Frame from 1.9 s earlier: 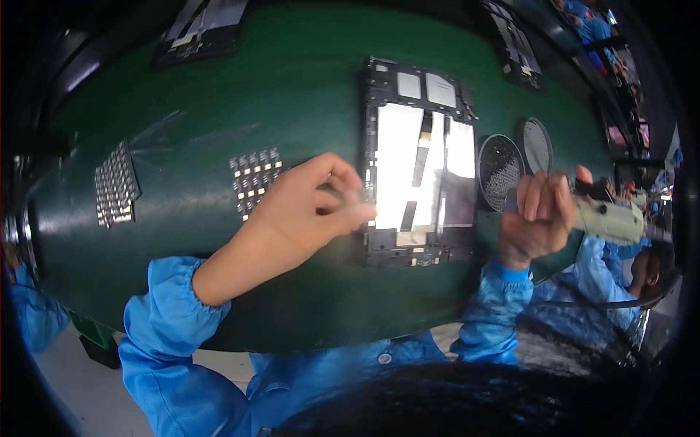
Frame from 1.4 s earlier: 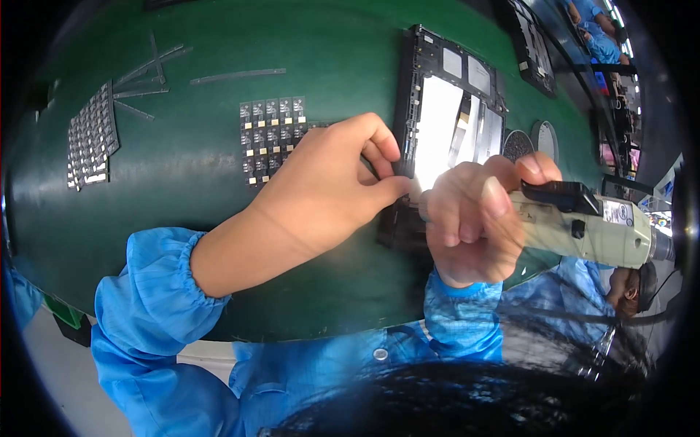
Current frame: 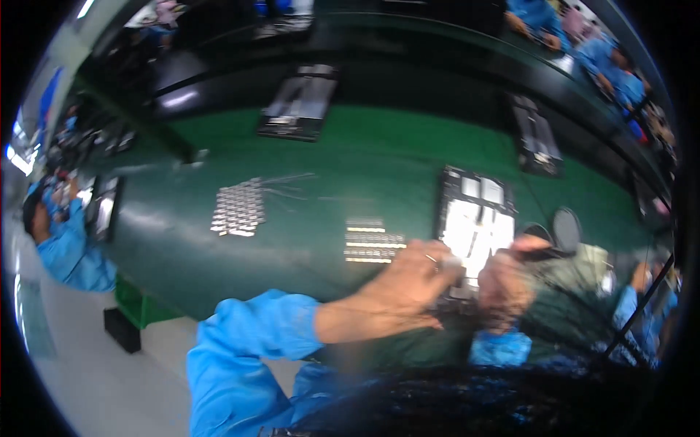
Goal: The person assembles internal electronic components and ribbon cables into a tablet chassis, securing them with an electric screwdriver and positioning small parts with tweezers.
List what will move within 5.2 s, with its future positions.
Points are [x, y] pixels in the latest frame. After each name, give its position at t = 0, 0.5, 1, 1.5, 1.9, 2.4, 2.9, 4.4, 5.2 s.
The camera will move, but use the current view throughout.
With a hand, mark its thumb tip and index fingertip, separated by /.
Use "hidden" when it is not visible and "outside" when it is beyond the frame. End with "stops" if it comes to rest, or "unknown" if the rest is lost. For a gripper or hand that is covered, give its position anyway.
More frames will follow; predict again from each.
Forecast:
pale green electric screwdriver: [569, 270] [608, 263] [616, 270] [609, 271] [603, 263] [600, 261] [599, 264] [552, 248] [544, 246]
black tablet chassis with silver panels: [475, 235] [443, 120] stops
black tablet chassis with silver panels: [536, 133] [536, 133] [536, 133] [530, 152] [483, 224] [475, 246] [468, 241] stops
left hand: [439, 325]/[462, 270] [426, 165]/[424, 136] [519, 167]/[509, 136] [508, 129]/[508, 133] [429, 259]/[416, 238] [417, 300]/[406, 269] [415, 308]/[421, 265] [435, 273]/[436, 263] [429, 277]/[424, 261]
right hand: [513, 267]/[522, 245] [580, 243]/[586, 230] [591, 253]/[598, 241] [574, 257]/[582, 245] [563, 252]/[573, 238] [562, 251]/[569, 238] [565, 254]/[574, 244] [496, 231]/[509, 203] [483, 232]/[501, 204]

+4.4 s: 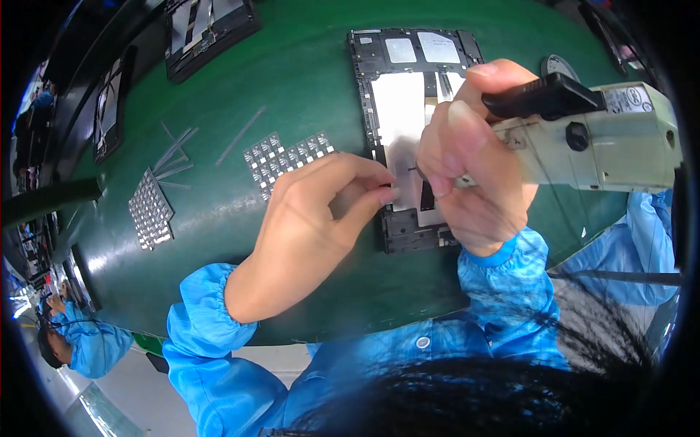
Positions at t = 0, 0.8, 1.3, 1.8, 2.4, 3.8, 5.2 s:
pale green electric screwdriver: [585, 140] [571, 140] [529, 137] [516, 142] [512, 145] [624, 115] [637, 130]
left hand: [381, 196]/[377, 180] [378, 201]/[362, 180] [386, 200]/[357, 179] [385, 200]/[357, 179] [388, 202]/[360, 177] [366, 208]/[347, 181] [375, 205]/[356, 181]
right hand: [455, 114]/[463, 51] [427, 123]/[446, 57] [379, 142]/[399, 87] [371, 155]/[397, 106] [372, 154]/[395, 121] [564, 92]/[571, 81] [589, 98]/[596, 73]

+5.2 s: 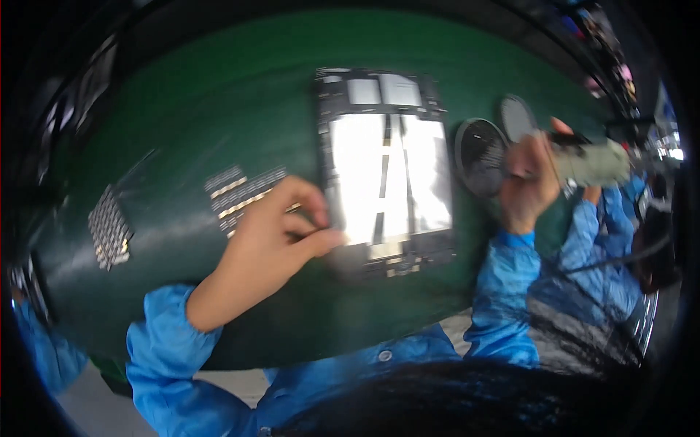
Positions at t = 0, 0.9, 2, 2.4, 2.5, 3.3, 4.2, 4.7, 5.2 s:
pale green electric screwdriver: [585, 163] [478, 232] [413, 189] [397, 146] [466, 133] [557, 140] [527, 138] [529, 156] [532, 158]
black tablet chassis with silver panels: [386, 173] [386, 173] [386, 173] [386, 173] [346, 174] [334, 32] outside stops
left hand: [334, 237]/[316, 214] [337, 229]/[327, 209] [331, 212]/[327, 193] [301, 211]/[283, 190] [329, 244]/[278, 205] [323, 70]/[269, 34] unknown
right hand: [540, 138]/[550, 115] [369, 213]/[402, 177] [320, 212]/[345, 188] [309, 188]/[324, 149] [370, 162]/[384, 120] [508, 124]/[516, 103] [462, 125]/[479, 109] [465, 141]/[478, 130] [459, 138]/[479, 124]

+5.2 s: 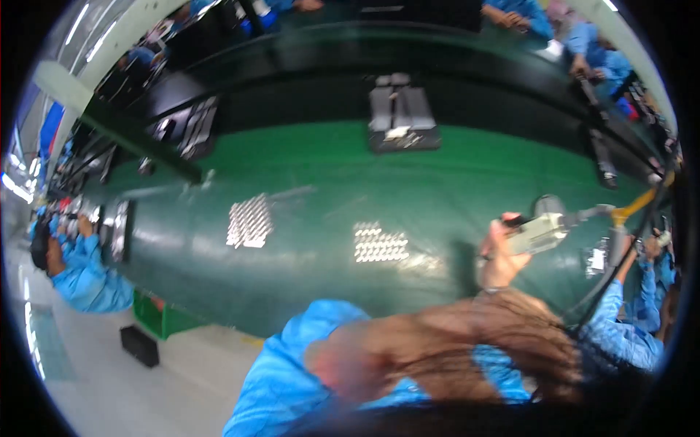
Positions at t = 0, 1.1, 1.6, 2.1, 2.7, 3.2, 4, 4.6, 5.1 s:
pale green electric screwdriver: [536, 234] [536, 243] [576, 241] [566, 244] [570, 241] [576, 246] [578, 244] [584, 249] [570, 254]
bunch of thin clear plastic strips: [290, 198] [290, 198] [290, 198] [290, 198] [290, 198] [290, 198] [290, 198] [348, 194] [335, 198]
left hand: [450, 357]/[574, 308] [428, 172]/[477, 227] [485, 207]/[486, 235] [454, 248]/[466, 311] [529, 310]/[551, 304] [476, 312]/[479, 307] [321, 224]/[343, 181] [350, 199]/[345, 184] [336, 205]/[333, 196]
right hand: [490, 221]/[505, 213] [489, 234]/[504, 223] [534, 231]/[544, 220] [526, 234]/[538, 224] [534, 234]/[545, 223] [537, 243]/[548, 221] [540, 239]/[548, 224] [549, 247]/[555, 232] [531, 251]/[538, 235]

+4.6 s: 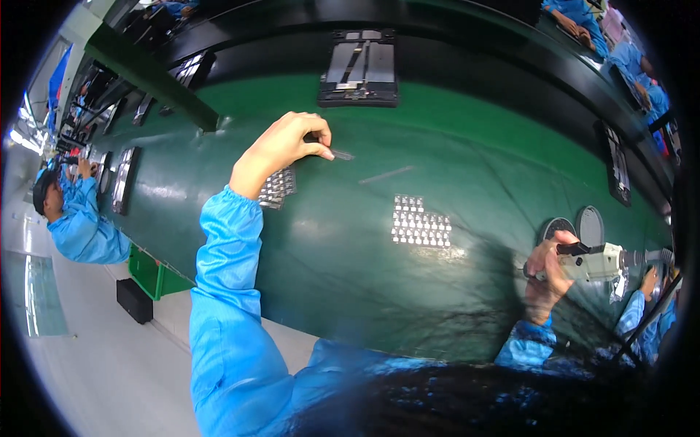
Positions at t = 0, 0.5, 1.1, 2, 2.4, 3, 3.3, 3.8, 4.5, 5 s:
pale green electric screwdriver: [591, 263] [574, 264] [562, 247] [579, 258] [582, 259] [583, 261] [582, 260] [582, 259] [583, 261] [588, 257]
bunch of thin clear plastic strips: [334, 152] [349, 155] [363, 158] [345, 137] [377, 108] [341, 128] [360, 152] [376, 158] [360, 103] [349, 88]
left hand: [330, 155]/[328, 140] [318, 161]/[315, 151] [338, 153]/[350, 141] [337, 144]/[336, 132] [363, 117]/[365, 109] [335, 115]/[351, 124] [358, 161]/[365, 174] [372, 175]/[364, 165] [370, 114]/[360, 111] [358, 115]/[345, 102]
right hand: [551, 250]/[561, 233] [529, 249]/[540, 232] [523, 239]/[534, 224] [540, 243]/[547, 227] stops

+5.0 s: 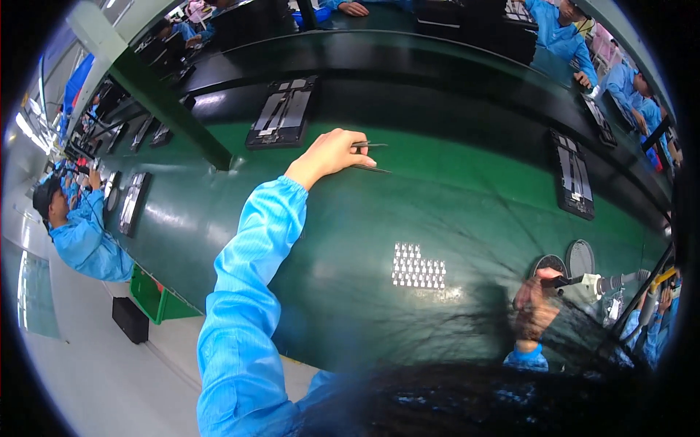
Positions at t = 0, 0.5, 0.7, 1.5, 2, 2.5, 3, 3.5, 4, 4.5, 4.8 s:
pale green electric screwdriver: [580, 290] [575, 300] [573, 300] [571, 290] hidden hidden hidden [455, 289] [486, 286] [570, 289] [590, 289]
bunch of thin clear plastic strips: [366, 145] [343, 137] [340, 142] [320, 126] [144, 297] hidden hidden hidden hidden hidden hidden
left hand: [370, 168]/[358, 155] [353, 153]/[343, 145] [345, 154]/[340, 145] [321, 135]/[315, 136] [151, 290]/[153, 290] [131, 294]/[139, 285] [130, 280]/[129, 264] [290, 270]/[357, 220] [368, 280]/[425, 227] [410, 174]/[425, 166] [466, 191]/[457, 144]
right hand: [534, 283]/[541, 272] [536, 297]/[541, 284] [534, 299]/[540, 285] [536, 280]/[543, 266] [524, 259]/[523, 243] [503, 265]/[506, 244] [503, 271]/[511, 245] [385, 296]/[416, 253] [410, 288]/[438, 255] [527, 276]/[537, 249] [563, 277]/[568, 256]

